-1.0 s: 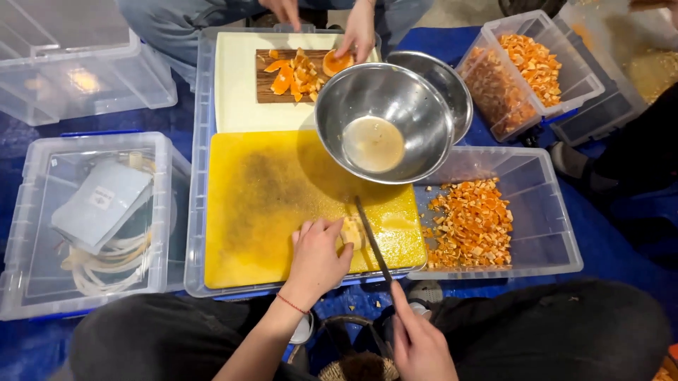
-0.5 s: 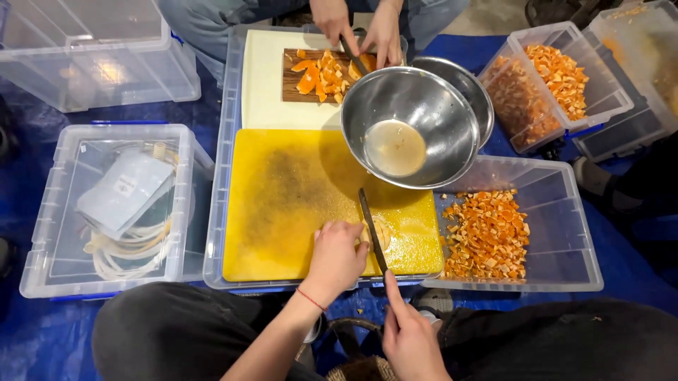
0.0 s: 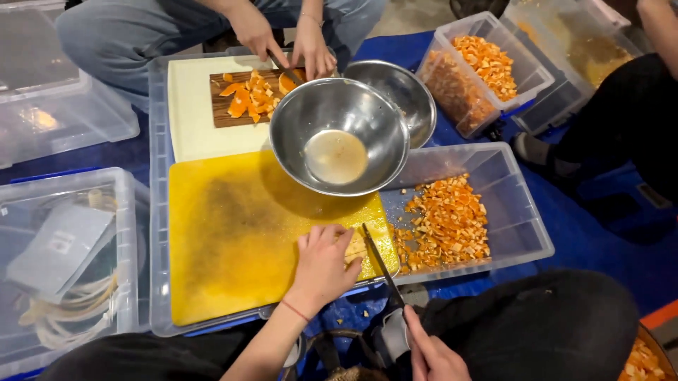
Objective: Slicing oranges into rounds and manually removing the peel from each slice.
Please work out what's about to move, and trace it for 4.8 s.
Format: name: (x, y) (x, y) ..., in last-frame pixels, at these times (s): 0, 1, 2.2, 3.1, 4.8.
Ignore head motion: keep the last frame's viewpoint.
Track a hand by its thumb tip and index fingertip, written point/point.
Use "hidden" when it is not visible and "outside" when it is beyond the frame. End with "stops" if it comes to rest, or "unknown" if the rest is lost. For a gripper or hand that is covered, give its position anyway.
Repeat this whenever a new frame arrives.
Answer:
kitchen knife with wooden handle: (388, 277) (368, 282) (413, 251) (421, 251) hidden
steel mixing bowl for juice: (339, 137) (339, 137) (343, 136) (420, 108) (384, 74)
left hand: (361, 256)/(354, 232) (341, 252)/(341, 250) (338, 196)/(330, 210) (401, 137)/(403, 158) (387, 90)/(365, 76)
right hand: (413, 342)/(410, 307) (394, 351)/(385, 305) (428, 295)/(428, 261) (435, 287)/(440, 258) unknown

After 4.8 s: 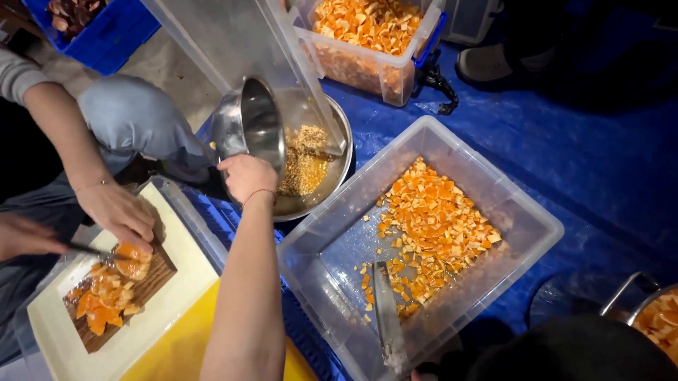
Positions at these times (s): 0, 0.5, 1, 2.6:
kitchen knife with wooden handle: hidden (416, 309) hidden outside
steel mixing bowl for juice: (250, 135) (257, 139) outside outside
left hand: (253, 164)/(220, 170) (251, 187)/(261, 183) outside unknown

